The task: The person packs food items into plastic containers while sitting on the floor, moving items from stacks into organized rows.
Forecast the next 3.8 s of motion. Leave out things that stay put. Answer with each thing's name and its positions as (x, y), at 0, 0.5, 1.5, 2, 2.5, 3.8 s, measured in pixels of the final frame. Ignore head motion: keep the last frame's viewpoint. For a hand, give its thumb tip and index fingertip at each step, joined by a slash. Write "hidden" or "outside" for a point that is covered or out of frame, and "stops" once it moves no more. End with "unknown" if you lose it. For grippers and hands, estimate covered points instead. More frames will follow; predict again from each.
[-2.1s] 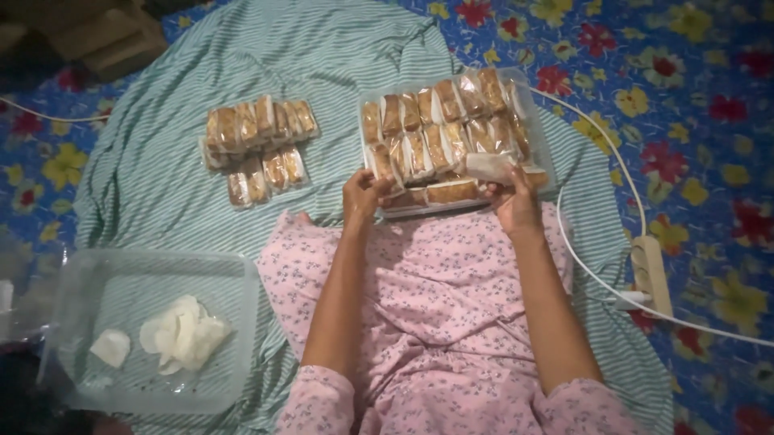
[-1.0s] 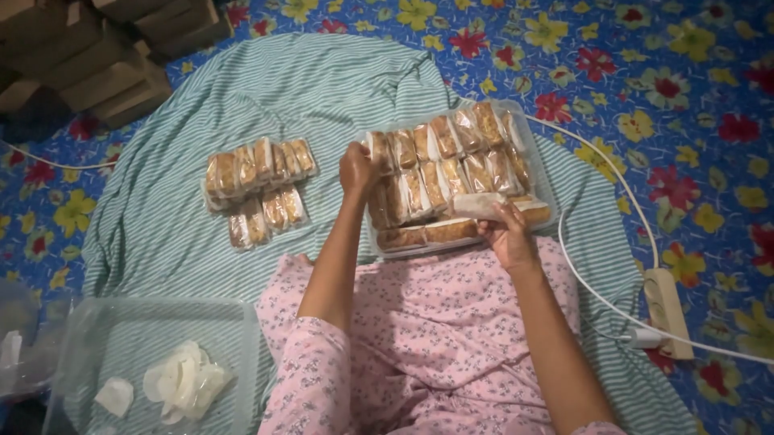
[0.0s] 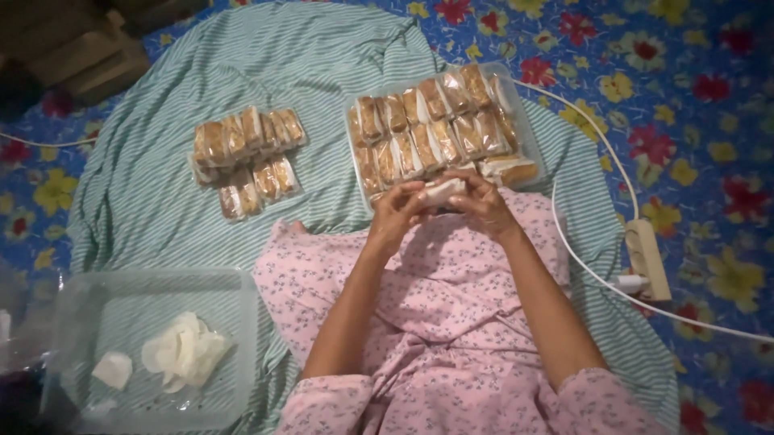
left hand: (426, 194)/(420, 182) (437, 213)/(426, 192) (418, 187)/(412, 176) (421, 187)/(416, 179) (425, 191)/(422, 181) (418, 190)/(420, 186)
right hand: (446, 201)/(444, 170) (451, 194)/(453, 165) (465, 173)/(465, 154) (464, 172)/(461, 157) stops

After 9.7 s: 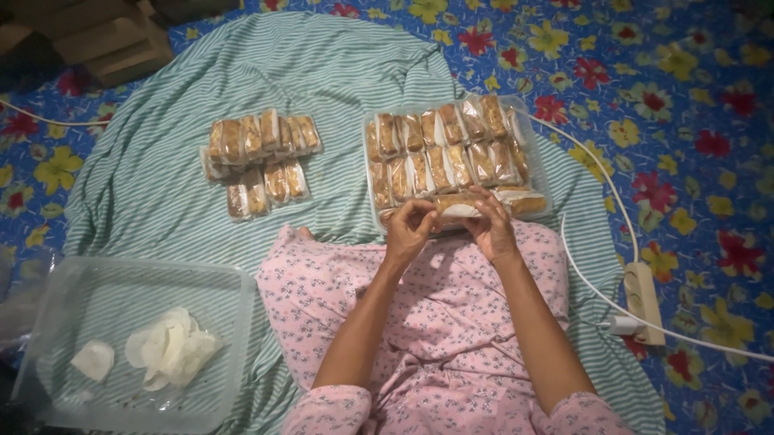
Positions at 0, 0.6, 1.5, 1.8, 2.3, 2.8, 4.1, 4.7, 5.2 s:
left hand: (439, 215)/(436, 207) (436, 215)/(433, 213) (439, 209)/(434, 199) (443, 209)/(433, 195) (444, 216)/(435, 208) (447, 220)/(438, 207) stops

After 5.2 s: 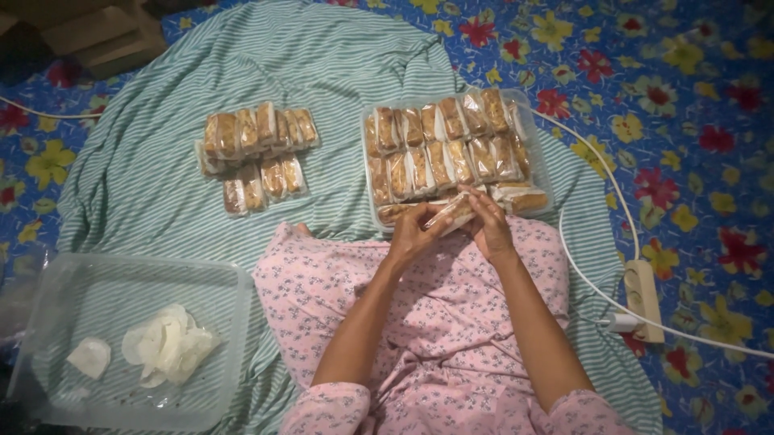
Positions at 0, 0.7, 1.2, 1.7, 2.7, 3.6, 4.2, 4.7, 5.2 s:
plastic-wrapped pastry: (451, 214) (453, 212) (452, 212) (453, 210) (454, 211) (454, 210) (450, 209) (441, 201) (432, 162)
left hand: (451, 222)/(445, 213) (450, 223)/(444, 215) (450, 222)/(445, 213) (451, 221)/(445, 214) (449, 223)/(443, 215) (448, 222)/(442, 215) (446, 217)/(438, 207) (440, 210)/(432, 203) (424, 197)/(412, 178)
right hand: (473, 197)/(464, 187) (474, 196)/(466, 184) (472, 202)/(463, 185) (473, 200)/(463, 183) (472, 204)/(462, 183) (471, 202)/(463, 183) (466, 202)/(463, 186) (441, 205)/(443, 200) (430, 161)/(434, 159)

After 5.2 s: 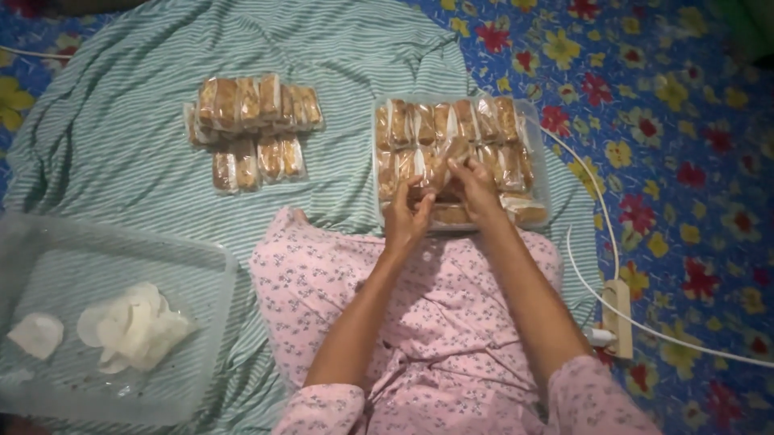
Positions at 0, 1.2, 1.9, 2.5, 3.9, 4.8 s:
plastic-wrapped pastry: (447, 163) (421, 118) stops
left hand: (436, 197)/(425, 177) (440, 193)/(438, 179) (442, 194)/(441, 184) (436, 194)/(436, 183) (435, 192)/(435, 181) (425, 195)/(421, 183)
right hand: (447, 161)/(449, 160) (423, 129)/(427, 108) (426, 137)/(425, 117) (414, 139)/(425, 114) (398, 132)/(418, 112) (466, 221)/(468, 209)

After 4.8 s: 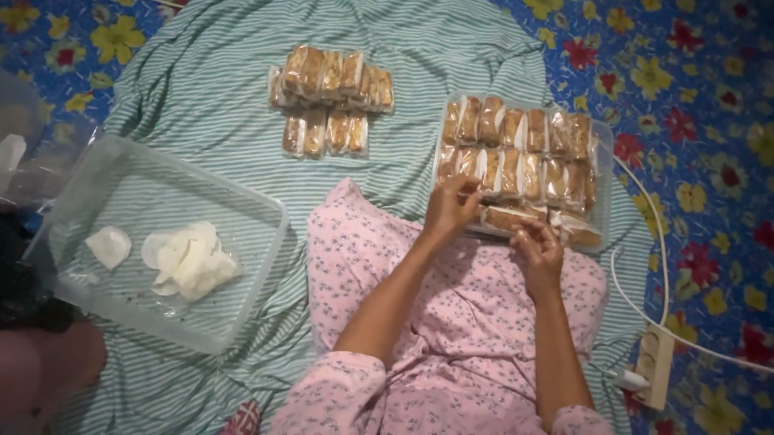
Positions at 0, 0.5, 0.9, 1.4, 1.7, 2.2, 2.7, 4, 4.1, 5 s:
plastic-wrapped golden pastry: (295, 68) (295, 68) (294, 66) (299, 64) (298, 65) (515, 190) (517, 230) (525, 242) stops
left hand: (483, 197)/(481, 185) (369, 99)/(367, 94) (308, 86)/(298, 88) (316, 83)/(302, 78) (327, 76)/(315, 79) (491, 205)/(488, 188) (508, 251)/(504, 228) (517, 246)/(516, 236) (515, 248)/(516, 239) (513, 249)/(512, 243)
right hand: (520, 231)/(523, 220) (523, 228)/(523, 215) (522, 224)/(522, 212) (517, 224)/(518, 212) (519, 224)/(517, 210) (539, 223)/(529, 208) (542, 225)/(547, 206) (558, 226)/(543, 215) (554, 226)/(538, 215) (549, 225)/(541, 223)

